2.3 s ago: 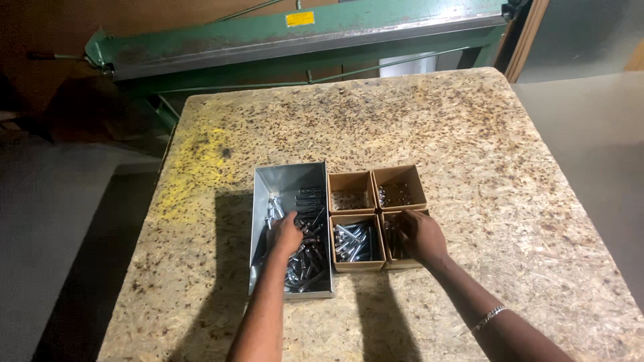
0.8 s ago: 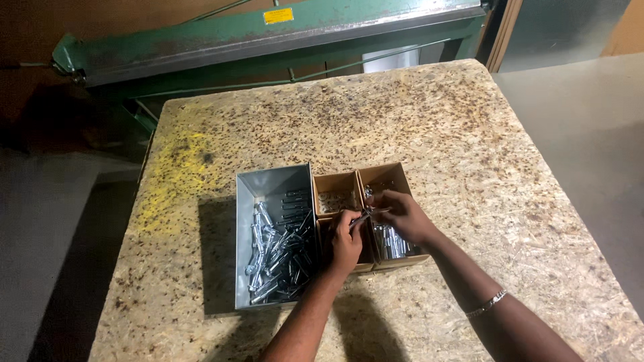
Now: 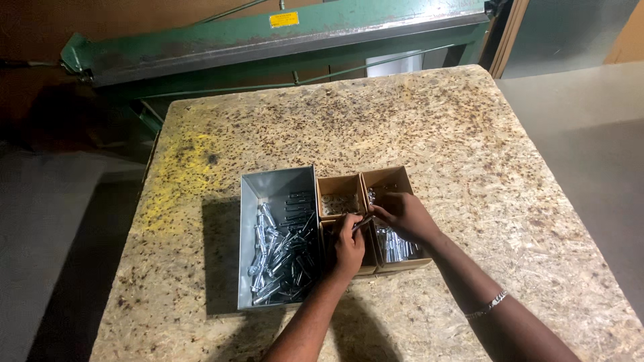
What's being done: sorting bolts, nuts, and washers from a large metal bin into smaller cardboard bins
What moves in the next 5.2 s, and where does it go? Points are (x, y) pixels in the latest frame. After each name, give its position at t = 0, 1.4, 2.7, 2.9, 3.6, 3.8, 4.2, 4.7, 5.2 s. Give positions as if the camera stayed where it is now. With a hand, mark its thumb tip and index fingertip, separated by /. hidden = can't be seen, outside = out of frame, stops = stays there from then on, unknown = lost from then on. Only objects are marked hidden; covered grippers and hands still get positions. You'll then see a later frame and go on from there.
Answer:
steel bolt with sleeve: (362, 222) (346, 220) hidden hidden hidden hidden hidden hidden hidden
steel bolt with sleeve: hidden hidden hidden hidden (288, 227) (284, 214) (345, 214) (367, 206) (368, 202)
left hand: (356, 227)/(361, 220) (347, 223)/(345, 216) (346, 231)/(342, 222) (303, 228)/(305, 222) (289, 228)/(289, 219) (288, 217)/(288, 207) (348, 221)/(342, 205) (368, 211)/(368, 199) (365, 205)/(369, 203)
right hand: (368, 210)/(373, 213) (348, 204)/(344, 198) (389, 222)/(390, 216) (395, 233)/(393, 217) (396, 236)/(394, 221) (397, 239)/(394, 222) (388, 228)/(388, 220) (378, 196)/(381, 205) (380, 190)/(376, 187)

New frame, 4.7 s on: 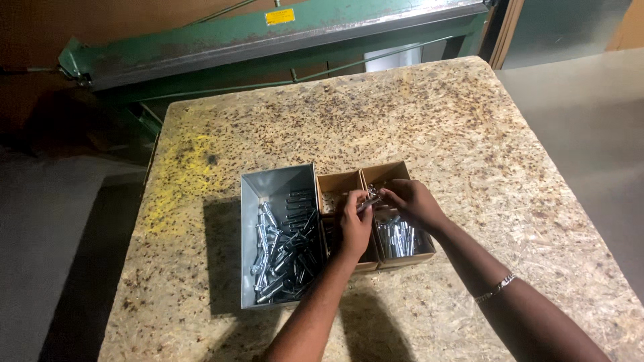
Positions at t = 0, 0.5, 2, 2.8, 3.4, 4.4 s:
steel bolt with sleeve: (367, 202) (368, 198) (370, 193) (341, 209) (356, 216) hidden
left hand: (369, 207)/(369, 195) (366, 202)/(370, 200) (366, 195)/(369, 195) (339, 216)/(340, 215) (346, 224)/(350, 229) (296, 228)/(299, 235)
right hand: (378, 192)/(382, 201) (381, 186)/(376, 183) (378, 182)/(378, 179) (349, 190)/(349, 183) (378, 177)/(371, 180) (389, 217)/(400, 225)

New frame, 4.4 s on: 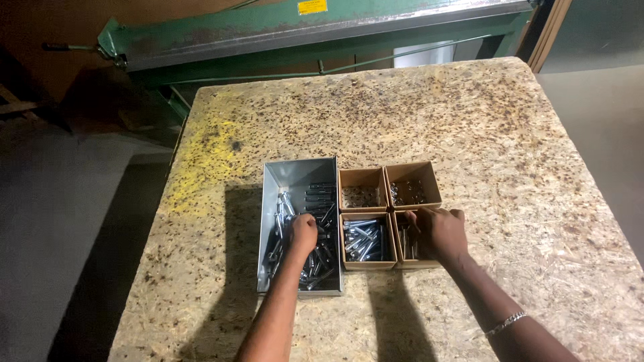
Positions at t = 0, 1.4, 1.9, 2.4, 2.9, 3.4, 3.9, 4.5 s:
steel bolt with sleeve: hidden (384, 210) (391, 209) (392, 205) (396, 198) (400, 194) stops
left hand: (313, 221)/(316, 228) (371, 214)/(367, 208) (385, 221)/(383, 207) (386, 226)/(381, 209) (390, 213)/(385, 196) (396, 205)/(392, 191) stops
right hand: (410, 218)/(420, 227) (402, 198)/(400, 204) (395, 197)/(401, 205) (394, 193)/(391, 193) (401, 181)/(399, 176) (406, 174)/(406, 179) (409, 175)/(405, 172) (405, 177)/(407, 169)

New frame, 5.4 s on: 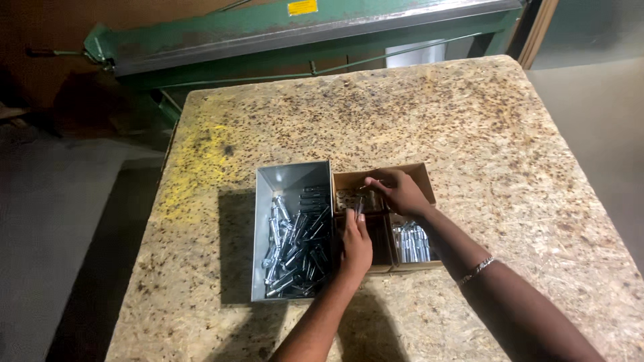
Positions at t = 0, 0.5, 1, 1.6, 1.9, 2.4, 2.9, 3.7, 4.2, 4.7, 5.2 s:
steel bolt with sleeve: (358, 206) (378, 214) hidden hidden hidden hidden hidden hidden hidden hidden hidden
steel bolt with sleeve: hidden hidden hidden hidden (300, 206) (354, 205) (390, 211) (382, 212) (391, 196) stops
left hand: (360, 216)/(363, 220) (367, 225)/(368, 231) (345, 229)/(344, 223) (297, 219)/(299, 216) (301, 210)/(302, 202) (351, 217)/(345, 191) (384, 221)/(386, 208) (372, 228)/(369, 205) (383, 214)/(388, 191) (387, 210)/(390, 196) (388, 206)/(391, 197)
right hand: (363, 182)/(362, 177) (393, 193)/(390, 193) (407, 222)/(411, 222) (415, 237)/(412, 222) (415, 239)/(413, 224) (410, 236)/(412, 228) (403, 211)/(403, 209) (391, 208)/(389, 207) (404, 193)/(402, 184) (397, 189)/(396, 191) (396, 186)/(396, 191)

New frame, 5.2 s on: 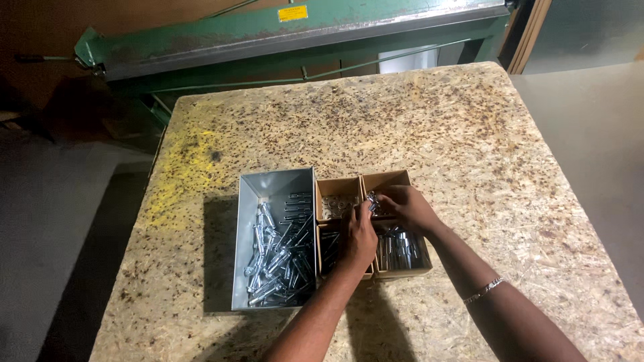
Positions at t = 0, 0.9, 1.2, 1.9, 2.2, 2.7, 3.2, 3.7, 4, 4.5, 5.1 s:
steel bolt with sleeve: (371, 204) (364, 206) (330, 225) hidden hidden hidden hidden hidden hidden hidden hidden
steel bolt with sleeve: hidden hidden hidden hidden hidden hidden (336, 214) (374, 205) (375, 204) (370, 203) (368, 205)
left hand: (368, 216)/(371, 206) (361, 219)/(364, 208) (331, 230)/(326, 216) (337, 247)/(338, 235) (277, 235)/(276, 228) (281, 234)/(283, 233) (331, 225)/(330, 215) (369, 217)/(370, 210) (367, 213)/(369, 206) (366, 215)/(368, 205) (363, 217)/(364, 206)
right hand: (374, 196)/(375, 201) (363, 202)/(363, 200) (338, 195)/(337, 195) (386, 229)/(392, 224) (392, 228)/(393, 225) (392, 235)/(393, 231) (388, 229)/(391, 221) (386, 210)/(383, 204) (382, 197)/(380, 184) (388, 192)/(378, 184) (388, 198)/(378, 186)

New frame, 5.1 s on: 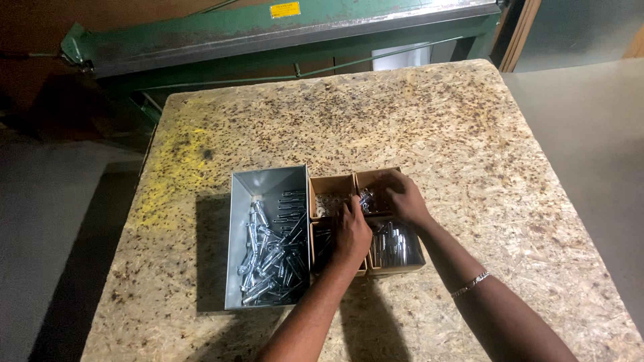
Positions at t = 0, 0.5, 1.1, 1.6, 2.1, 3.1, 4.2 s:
steel bolt with sleeve: (362, 201) (340, 215) (343, 233) hidden hidden hidden hidden
steel bolt with sleeve: hidden hidden hidden hidden (270, 246) (359, 213) (365, 203)
left hand: (358, 214)/(358, 202) (339, 225)/(339, 214) (341, 240)/(336, 228) (279, 237)/(282, 230) (270, 250)/(272, 241) (358, 215)/(358, 217) (364, 210)/(364, 211)
right hand: (383, 195)/(373, 182) (347, 192)/(349, 190) (378, 199)/(382, 200) (391, 232)/(393, 224) (395, 234)/(394, 224) (361, 209)/(367, 214) (379, 190)/(375, 186)

